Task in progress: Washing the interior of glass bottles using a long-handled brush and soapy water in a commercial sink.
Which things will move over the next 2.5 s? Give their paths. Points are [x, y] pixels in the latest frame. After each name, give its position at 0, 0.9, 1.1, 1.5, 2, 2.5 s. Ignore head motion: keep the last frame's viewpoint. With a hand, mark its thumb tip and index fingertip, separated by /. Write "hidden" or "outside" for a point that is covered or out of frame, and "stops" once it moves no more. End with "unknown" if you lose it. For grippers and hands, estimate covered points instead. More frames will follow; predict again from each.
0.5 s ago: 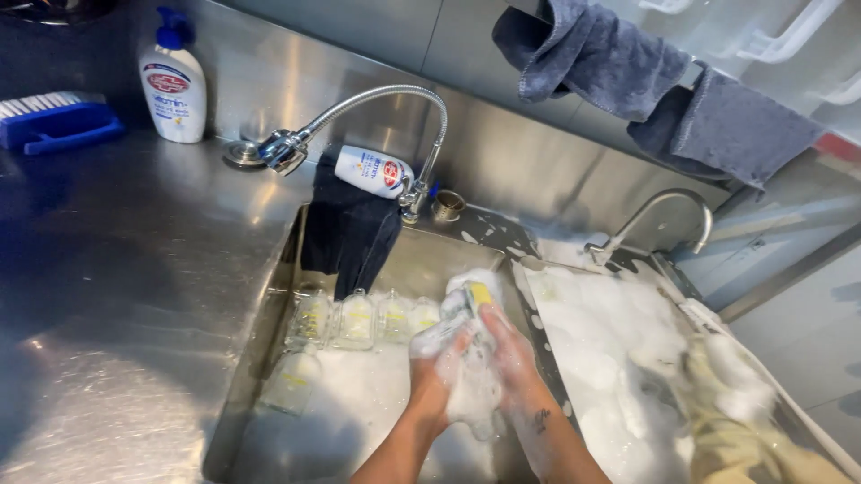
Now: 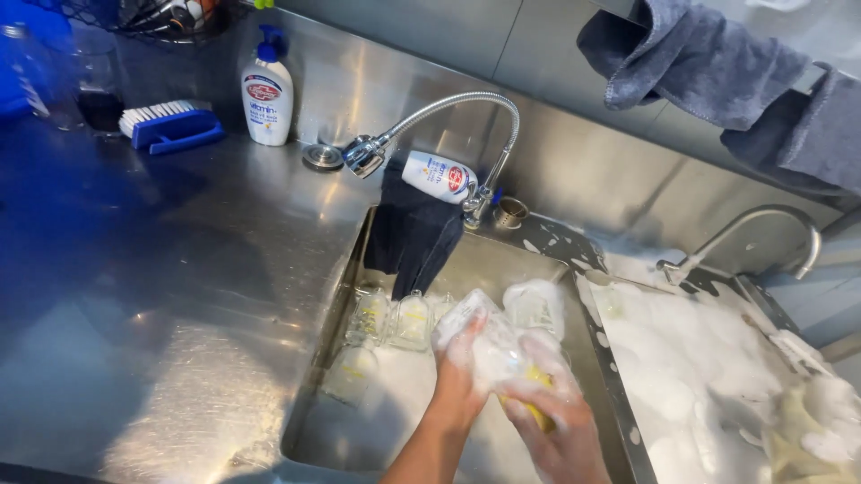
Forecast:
soapy clear glass bottle: [484, 343] [482, 331] [504, 346] [494, 345] [477, 325] [500, 339]
yellow and green sponge: [535, 394] [494, 408] [535, 440] [531, 437] [520, 379] [554, 366]
left hand: [488, 313]/[485, 309] [519, 320]/[485, 295] [519, 324]/[489, 295] [491, 309]/[474, 292] [492, 309]/[452, 303] [535, 365]/[503, 339]
right hand: [511, 400]/[498, 390] [484, 419]/[476, 384] [479, 414]/[481, 373] [480, 419]/[482, 381] [522, 340]/[515, 322] [576, 321]/[545, 323]

